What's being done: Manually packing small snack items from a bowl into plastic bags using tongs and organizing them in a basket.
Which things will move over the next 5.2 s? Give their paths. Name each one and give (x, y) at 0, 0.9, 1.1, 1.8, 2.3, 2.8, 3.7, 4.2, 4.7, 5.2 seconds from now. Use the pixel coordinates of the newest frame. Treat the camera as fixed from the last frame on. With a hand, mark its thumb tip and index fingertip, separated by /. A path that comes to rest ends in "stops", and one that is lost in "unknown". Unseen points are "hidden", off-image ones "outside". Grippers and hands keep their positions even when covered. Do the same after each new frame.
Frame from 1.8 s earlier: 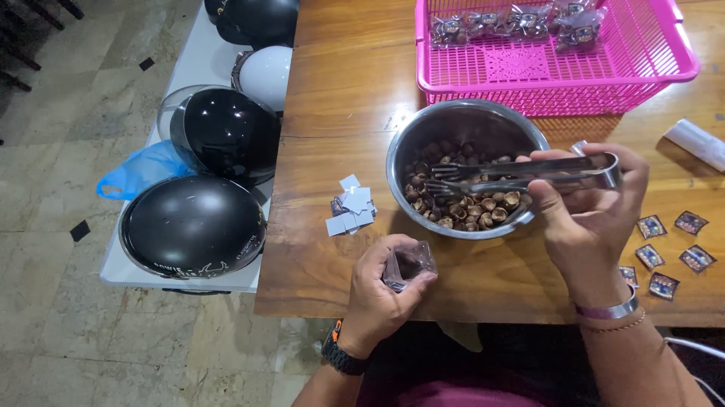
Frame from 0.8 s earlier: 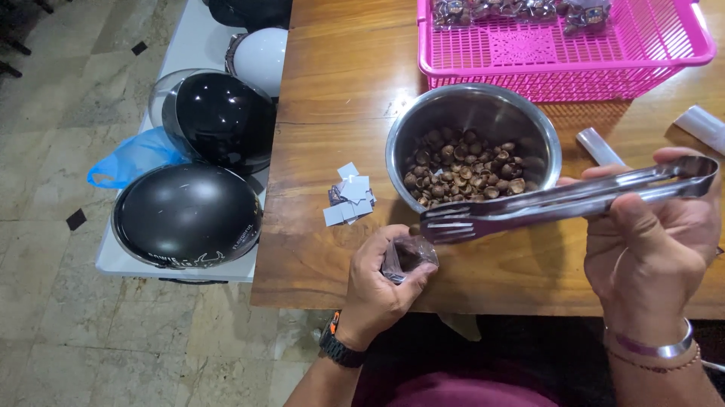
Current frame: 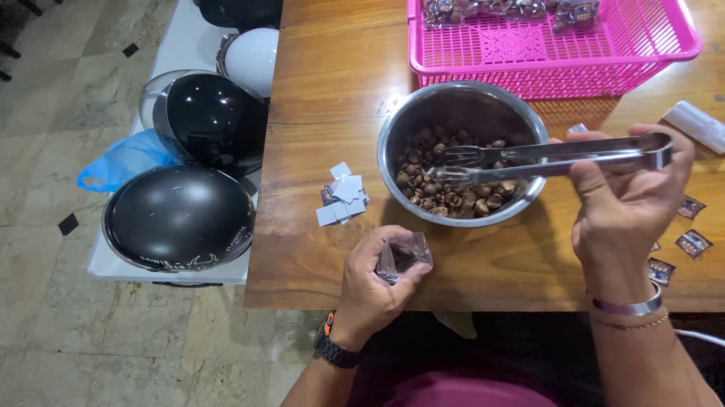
metal tongs: (553, 159) (556, 159) (551, 159) (535, 167) (540, 167) (550, 164) (559, 163) (562, 174) (541, 204) (537, 218)
right hand: (577, 158)/(637, 137) (573, 155)/(634, 136) (567, 157)/(626, 136) (545, 166)/(604, 140) (556, 164)/(616, 139) (576, 159)/(627, 139) (593, 155)/(639, 135) (613, 166)/(643, 139) (590, 199)/(610, 160) (585, 221)/(609, 171)

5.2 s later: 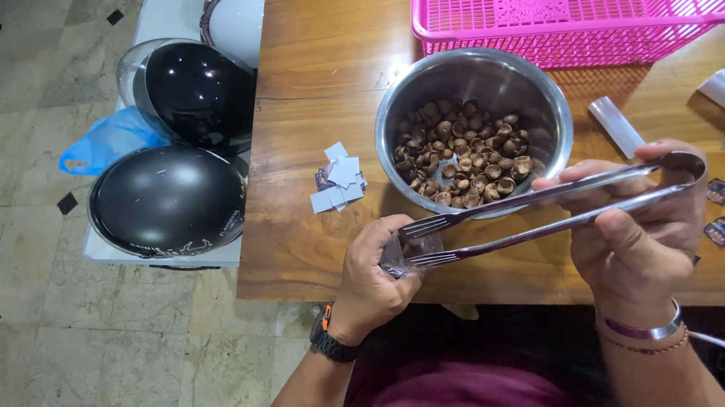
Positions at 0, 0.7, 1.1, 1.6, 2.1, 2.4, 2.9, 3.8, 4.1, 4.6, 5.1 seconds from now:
metal tongs: (553, 209) (595, 146) (565, 140) (536, 154) (565, 150) (586, 149) (587, 174) (584, 220) (592, 143) (535, 147) (574, 154)
small clear plastic bag: (409, 252) (410, 250) (413, 251) (416, 253) stops
left hand: (422, 261)/(418, 231) (432, 261)/(417, 231) (431, 260)/(418, 233) (432, 262)/(419, 233) (432, 263)/(420, 236) (432, 264)/(422, 239) (432, 266)/(425, 240) (430, 262)/(423, 235) (435, 263)/(422, 236) stops
right hand: (610, 214)/(642, 156) (661, 147)/(709, 117) (584, 140)/(660, 115) (542, 172)/(612, 133) (581, 155)/(654, 126) (632, 146)/(682, 118) (651, 172)/(690, 137) (649, 222)/(679, 166) (642, 154)/(695, 121) (538, 162)/(605, 120) (602, 152)/(666, 122)

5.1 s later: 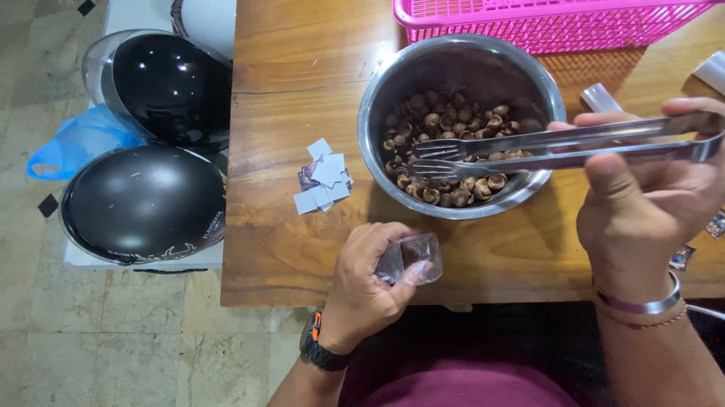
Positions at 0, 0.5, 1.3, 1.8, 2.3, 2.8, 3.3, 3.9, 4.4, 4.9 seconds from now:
metal tongs: (569, 149) (586, 179) (565, 212) (568, 216) (579, 185) (573, 112) (565, 117) (555, 123) (583, 125) (539, 122)
right hand: (598, 147)/(667, 113) (674, 183)/(710, 134) (621, 219)/(661, 164) (635, 221)/(672, 160) (671, 188)/(641, 160) (598, 109)/(688, 87) (580, 115)/(669, 94) (572, 121)/(657, 91) (592, 117)/(693, 96) (541, 126)/(629, 87)

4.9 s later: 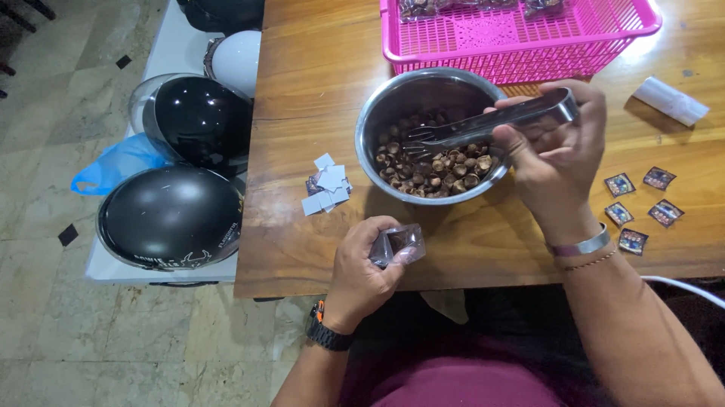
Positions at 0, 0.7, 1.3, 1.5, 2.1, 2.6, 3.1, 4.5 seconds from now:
metal tongs: (491, 124) (559, 177) (558, 168) (584, 120) (513, 124) (550, 117) (508, 183) (494, 143)
small clear plastic bag: (398, 245) (389, 242) (389, 242) (389, 245) (392, 245) (390, 245) (384, 243) (402, 227)
left hand: (404, 256)/(398, 232) (406, 247)/(394, 228) (406, 249)/(393, 227) (405, 251)/(393, 230) (406, 251)/(397, 231) (406, 251)/(396, 230) (405, 246)/(393, 222) (399, 264)/(389, 196)
right hand: (494, 128)/(547, 94) (617, 177)/(652, 130) (612, 170)/(650, 127) (621, 111)/(681, 94) (517, 128)/(571, 96) (584, 108)/(630, 88) (557, 182)/(586, 138) (420, 266)/(432, 216)

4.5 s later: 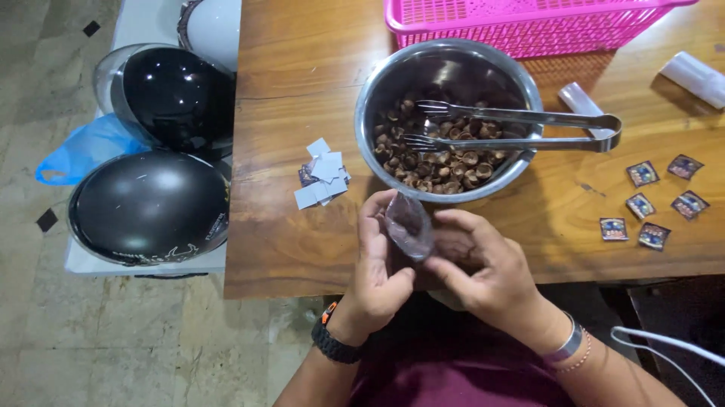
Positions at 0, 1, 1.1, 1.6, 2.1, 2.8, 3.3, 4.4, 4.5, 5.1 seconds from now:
metal tongs: (515, 129) (515, 129) (515, 129) (515, 129) (515, 129) (515, 129) (515, 129) (489, 105) (501, 101) (523, 118)
small clear plastic bag: (409, 227) (438, 240) (440, 249) (443, 255) (442, 252) (439, 256) (422, 254) stops
left hand: (407, 270)/(395, 194) (432, 252)/(432, 231) (434, 259)/(434, 236) (434, 262)/(434, 248) (436, 264)/(433, 247) (435, 265)/(436, 246) (428, 256)/(424, 240) (425, 252)/(419, 229) stops
right hand: (428, 268)/(441, 214) (434, 268)/(437, 235) (431, 267)/(435, 244) (444, 270)/(441, 251) (447, 264)/(440, 249) (437, 276)/(437, 255) (491, 241)/(513, 220) (484, 116)/(524, 72) (499, 114)/(543, 76) (513, 133)/(576, 93)

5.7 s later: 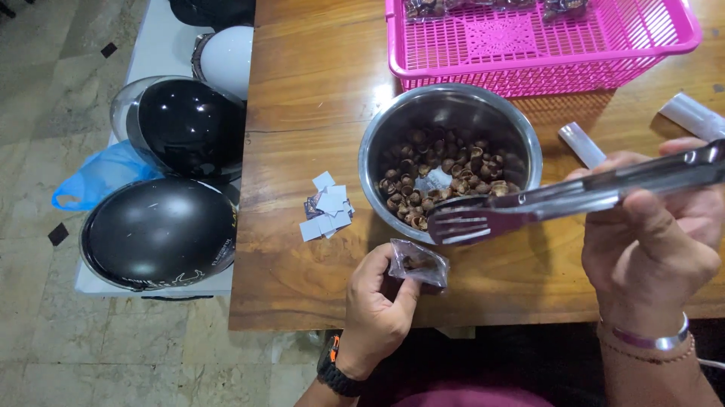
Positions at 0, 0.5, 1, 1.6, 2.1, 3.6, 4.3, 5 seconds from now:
metal tongs: (580, 194) (566, 222) (565, 160) (548, 166) (580, 202) (502, 172) stops
small clear plastic bag: (418, 266) (421, 263) (430, 269) (431, 270) (430, 271) (433, 294) (461, 369) (462, 374)
left hand: (415, 273)/(418, 259) (423, 275)/(419, 257) (424, 282)/(422, 263) (422, 283)/(426, 265) (421, 282)/(422, 266) (421, 301)/(430, 280) (447, 374)/(455, 360) (467, 388)/(461, 369)
right hand: (636, 197)/(668, 147) (606, 238)/(645, 176) (570, 168)/(639, 135) (551, 174)/(610, 142) (636, 205)/(669, 151) (558, 258)/(637, 238) (465, 370)/(454, 344) (462, 377)/(470, 368)

